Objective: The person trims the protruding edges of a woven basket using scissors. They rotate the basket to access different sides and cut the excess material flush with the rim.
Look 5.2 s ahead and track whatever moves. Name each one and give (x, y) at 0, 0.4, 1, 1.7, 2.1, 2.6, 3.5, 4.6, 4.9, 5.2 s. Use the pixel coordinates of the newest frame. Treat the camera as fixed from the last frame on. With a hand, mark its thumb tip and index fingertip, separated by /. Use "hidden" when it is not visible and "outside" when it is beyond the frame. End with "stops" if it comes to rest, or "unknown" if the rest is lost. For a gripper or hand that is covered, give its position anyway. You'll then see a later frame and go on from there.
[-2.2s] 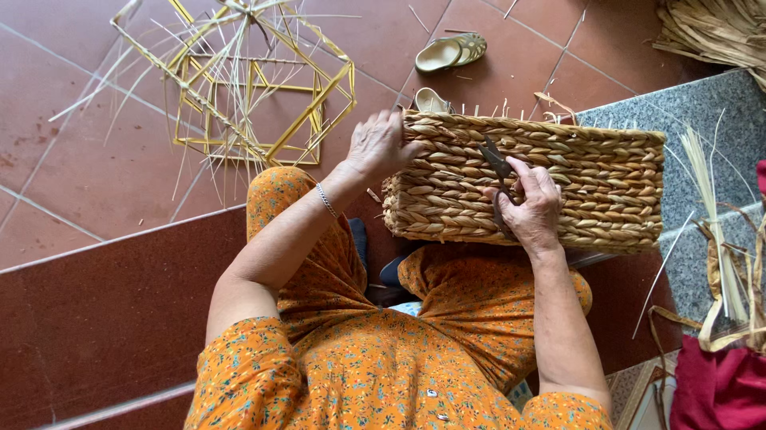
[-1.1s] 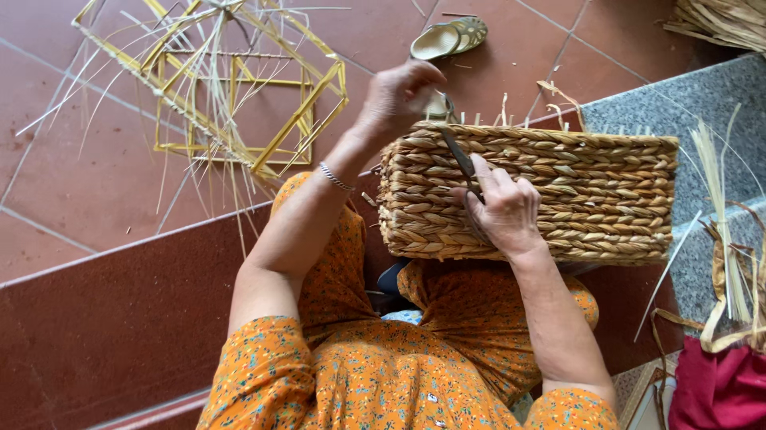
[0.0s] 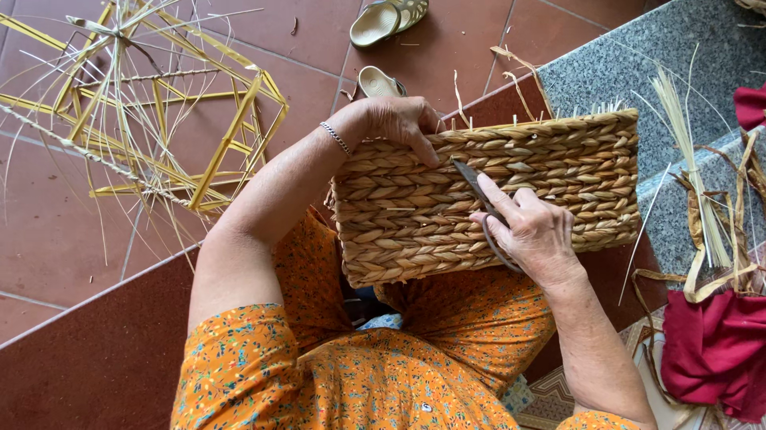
woven rectangular basket: (485, 197) (488, 211) (488, 214) (490, 218) (487, 196) (486, 182) stops
dark metal scissors: (488, 205) (490, 223) (479, 223) (494, 249) (517, 235) (510, 225) (459, 199) (469, 192) (557, 232) (535, 281)
left hand: (431, 165)/(443, 151) (431, 187)/(444, 171) (432, 187)/(443, 173) (431, 178)/(440, 177) (433, 162)/(433, 136) (456, 150)/(455, 146) (453, 144)/(453, 143) (460, 119)/(461, 110) (400, 240)/(396, 236) (371, 297)/(369, 289)
right hand: (476, 220)/(479, 177) (481, 240)/(484, 196) (467, 236)/(479, 195) (482, 263)/(486, 219) (492, 250)/(521, 207) (489, 242)/(514, 200) (440, 211)/(458, 167) (452, 210)/(469, 163) (531, 242)/(556, 209) (517, 301)/(521, 249)

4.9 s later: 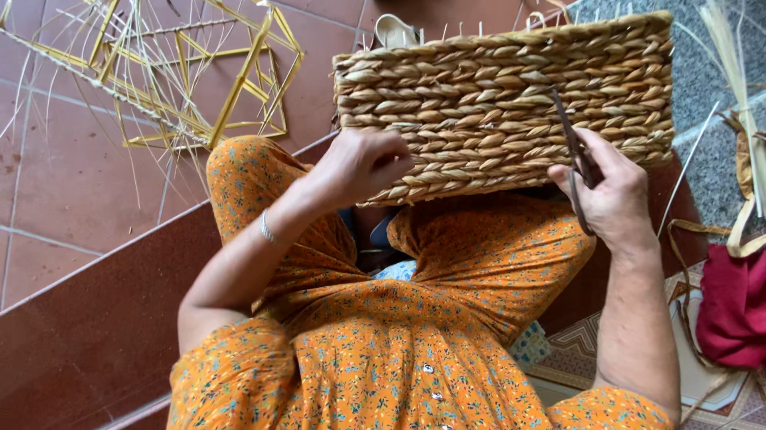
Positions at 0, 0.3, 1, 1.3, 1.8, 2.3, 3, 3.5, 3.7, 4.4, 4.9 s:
woven rectangular basket: (505, 107) (505, 107) (505, 107) (501, 105) (499, 107) (496, 106) (488, 108) (493, 109) (494, 111) (456, 48) (455, 55)
dark metal scissors: (576, 155) (550, 209) (498, 225) (501, 220) (480, 210) (474, 213) (502, 166) (344, 37) (340, 50) outside (653, 130)
left hand: (407, 162)/(403, 158) (380, 229)/(378, 222) (406, 203)/(410, 205) (420, 201)/(426, 201) (416, 207)/(420, 208) (414, 213)/(424, 223) (345, 180)/(352, 185) (355, 175)/(396, 180) (364, 168)/(400, 167) (394, 157)/(384, 106) (402, 139)/(363, 68)
right hand: (547, 168)/(575, 131) (530, 229)/(537, 179) (485, 238)/(470, 207) (492, 233)/(479, 206) (463, 225)/(453, 208) (462, 232)/(454, 210) (479, 183)/(485, 141) (346, 66)/(345, 27) (342, 74)/(343, 36) (678, 61)/(751, 16) (606, 138)/(645, 113)

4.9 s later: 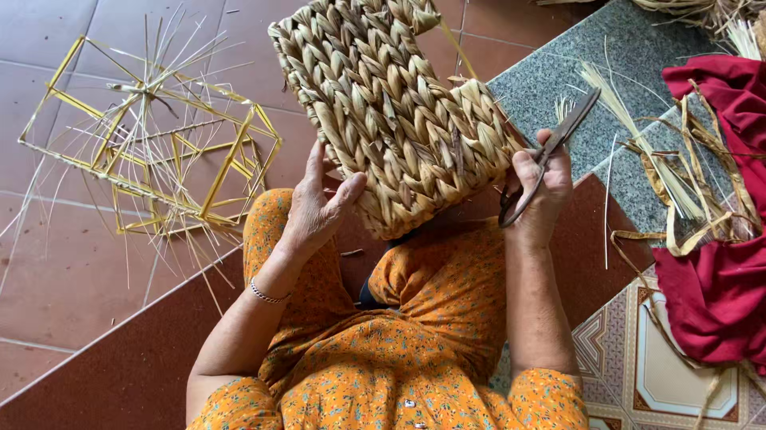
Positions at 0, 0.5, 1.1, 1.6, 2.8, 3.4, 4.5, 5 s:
woven rectangular basket: (395, 117) (423, 104) stops
dark metal scissors: (551, 149) (568, 150) (550, 159) (510, 145) (575, 166) (548, 165) (535, 148) (531, 152)
left hand: (362, 179)/(325, 132) (438, 133)/(449, 120) (474, 96)/(467, 101) (489, 105)/(479, 101) (512, 106)/(497, 104) (522, 101)/(517, 99) (524, 94)/(522, 88) (539, 103)/(527, 103)
right hand: (520, 160)/(542, 139) (548, 159)/(561, 142) (540, 176)/(549, 134) (489, 167)/(517, 125) (545, 199)/(572, 146) (523, 187)/(557, 137) (520, 176)/(542, 128) (509, 171)/(537, 117)

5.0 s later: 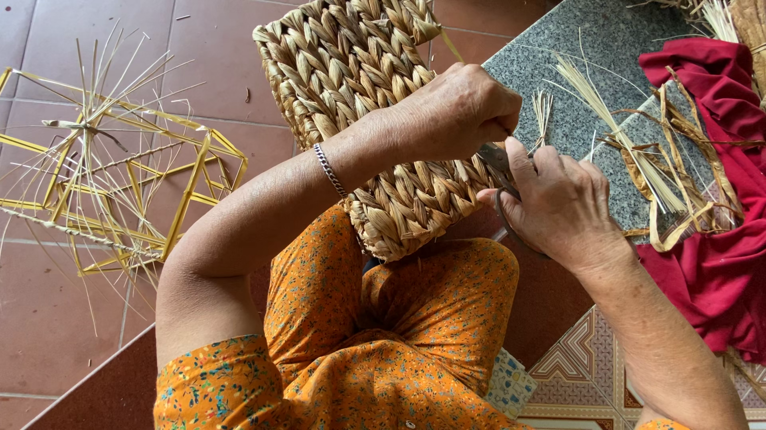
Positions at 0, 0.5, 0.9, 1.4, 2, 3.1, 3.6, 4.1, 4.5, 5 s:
dark metal scissors: (505, 177) (513, 178) (542, 187) (494, 183) (489, 181) (441, 133) (439, 137) (435, 132) (434, 131) (472, 138)
left hand: (509, 127)/(497, 128) (495, 77)/(502, 77) (471, 140)/(458, 156) (471, 137)/(466, 140) (464, 101)/(460, 110) (425, 71)/(407, 75) (432, 62)/(417, 61) (420, 58)/(412, 62) (428, 62)/(415, 63) (377, 84)/(384, 98)
right hand: (483, 198)/(509, 141) (490, 199)/(512, 155) (536, 224)/(541, 164) (479, 216)/(494, 156) (488, 207)/(497, 157) (439, 162)/(442, 105) (429, 162)/(446, 110) (423, 158)/(441, 102) (421, 152)/(437, 98) (458, 183)/(468, 118)

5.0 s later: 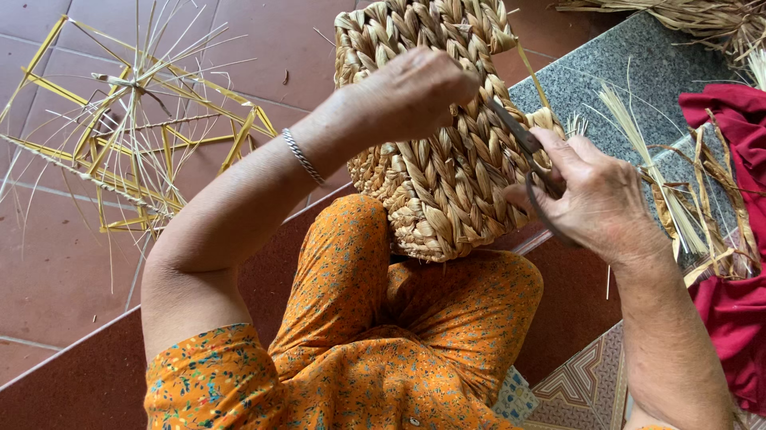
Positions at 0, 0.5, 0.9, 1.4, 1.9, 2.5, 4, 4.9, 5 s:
dark metal scissors: (533, 153) (499, 163) (494, 166) (513, 179) (499, 177) (492, 168) (495, 146) (488, 174) (488, 154)
left hand: (440, 86)/(444, 101) (445, 100)/(442, 111) (455, 102)/(445, 109) (418, 88)/(411, 109) (426, 103)/(421, 114) (344, 167)/(333, 132) (416, 142)/(392, 59) (412, 123)/(400, 69) (399, 87)/(398, 64)
right hand: (510, 195)/(531, 133) (496, 195)/(504, 136) (478, 189)/(498, 136) (493, 226)/(511, 156) (481, 222)/(501, 152) (484, 195)/(476, 142) (484, 167)/(464, 142) (490, 198)/(470, 147) (481, 187)/(478, 125)

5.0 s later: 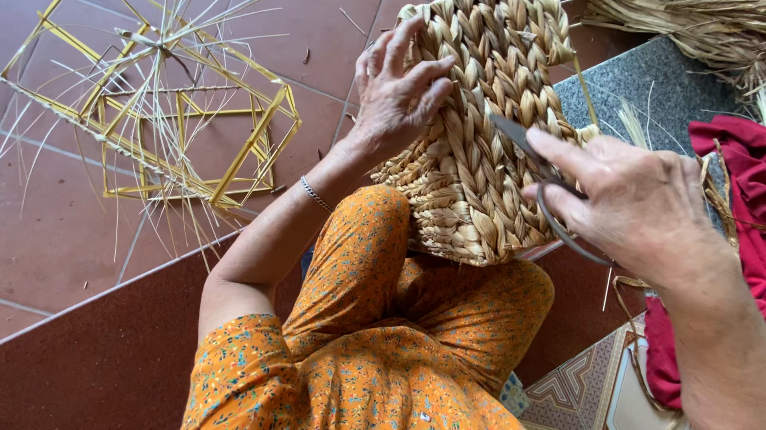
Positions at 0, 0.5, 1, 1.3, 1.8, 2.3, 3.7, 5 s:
woven rectangular basket: (481, 129) (487, 128) (494, 132) (481, 126) (492, 135) (502, 139) (490, 137) (562, 174)
dark metal scissors: (542, 167) (511, 157) (501, 164) (537, 156) (559, 238) (539, 240) (611, 236) (674, 230)
left hand: (449, 87)/(451, 63) (461, 95)/(458, 92) (474, 98)/(470, 96) (396, 41)/(399, 33) (486, 175)/(492, 158) (501, 179)/(493, 170) (413, 19)/outside (445, 227)/(424, 188)
right hand: (531, 199)/(536, 138) (481, 192)/(504, 122) (484, 193)/(500, 123) (506, 196)/(539, 119) (527, 273)/(558, 205) (510, 277)/(543, 206) (596, 240)/(601, 219) (646, 218)/(686, 185)

